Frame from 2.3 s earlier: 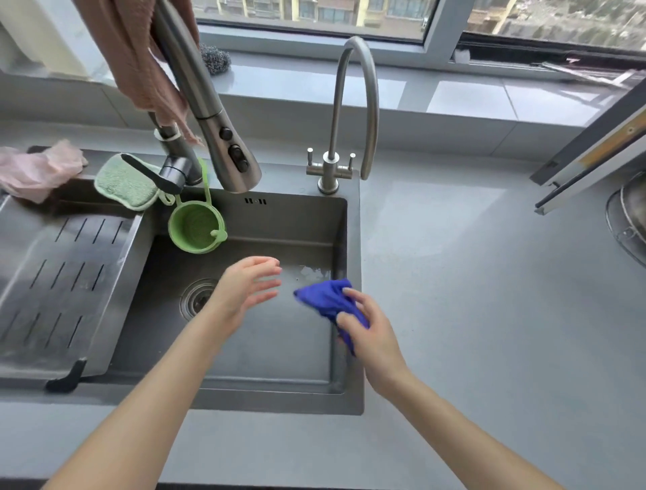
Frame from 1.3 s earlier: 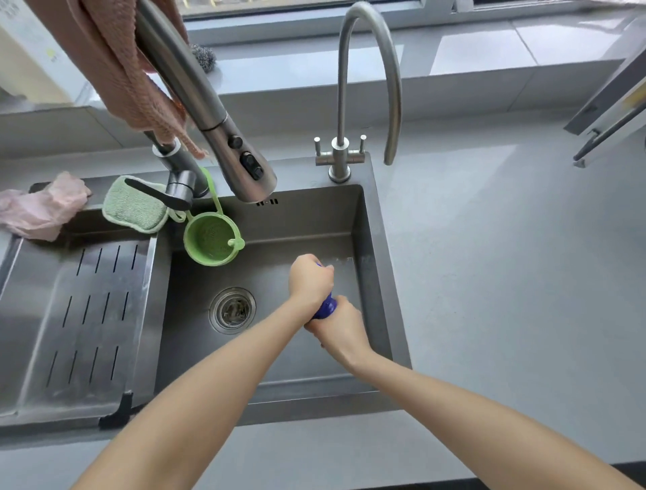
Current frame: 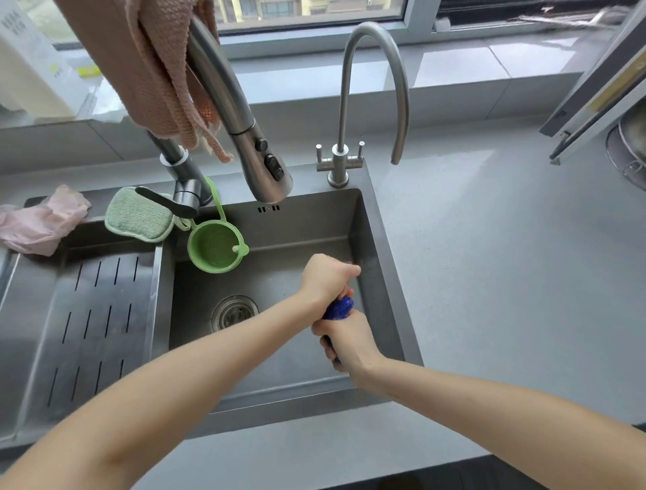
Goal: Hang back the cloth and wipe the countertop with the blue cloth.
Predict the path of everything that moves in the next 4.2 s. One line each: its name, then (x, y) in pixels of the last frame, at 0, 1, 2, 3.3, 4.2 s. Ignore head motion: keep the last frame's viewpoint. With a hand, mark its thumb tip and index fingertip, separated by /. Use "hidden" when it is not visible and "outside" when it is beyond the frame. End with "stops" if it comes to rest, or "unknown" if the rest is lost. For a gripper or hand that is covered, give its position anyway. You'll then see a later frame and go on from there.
blue cloth: (339, 307) (376, 309) (599, 300) (403, 148) (492, 387)
left hand: (353, 273)/(339, 286) (358, 298)/(376, 281) (477, 228)/(472, 239) (337, 218)/(337, 218) (346, 338)/(348, 342)
right hand: (320, 337)/(328, 329) (397, 293)/(380, 292) (600, 302)/(582, 283) (390, 157)/(379, 140) (505, 414)/(474, 394)

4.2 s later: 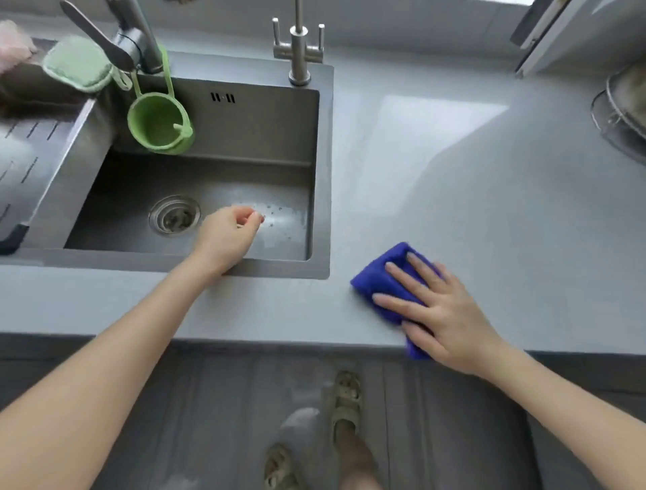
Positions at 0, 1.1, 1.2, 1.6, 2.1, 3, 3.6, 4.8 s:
blue cloth: (396, 288) (242, 288) (148, 276) (284, 286) (412, 268) (543, 146) (499, 116) (354, 150)
left hand: (256, 211)/(261, 223) (37, 242)/(74, 239) (22, 252)/(60, 247) (96, 231)/(126, 229) (337, 224)/(341, 216) (364, 157)/(355, 156) (364, 157)/(358, 152) (283, 121)/(288, 110)
right hand: (402, 318)/(375, 293) (208, 323)/(214, 299) (106, 318)/(108, 288) (270, 318)/(261, 297) (390, 290)/(381, 266) (517, 159)/(515, 144) (485, 128)/(478, 119) (338, 187)/(328, 171)

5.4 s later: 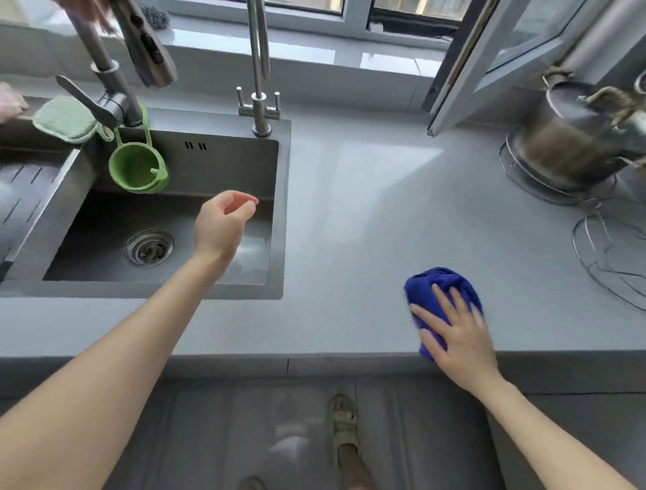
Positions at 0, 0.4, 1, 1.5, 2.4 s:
blue cloth: (442, 301) (366, 303) (321, 312) (347, 198) (339, 129)
left hand: (251, 202)/(261, 200) (238, 233)/(248, 231) (296, 253)/(316, 273) (336, 161)/(336, 179) (319, 144)/(319, 125)
right hand: (423, 329)/(414, 307) (337, 327)/(335, 314) (362, 262)/(327, 275) (371, 197)/(380, 178) (329, 130)/(329, 123)

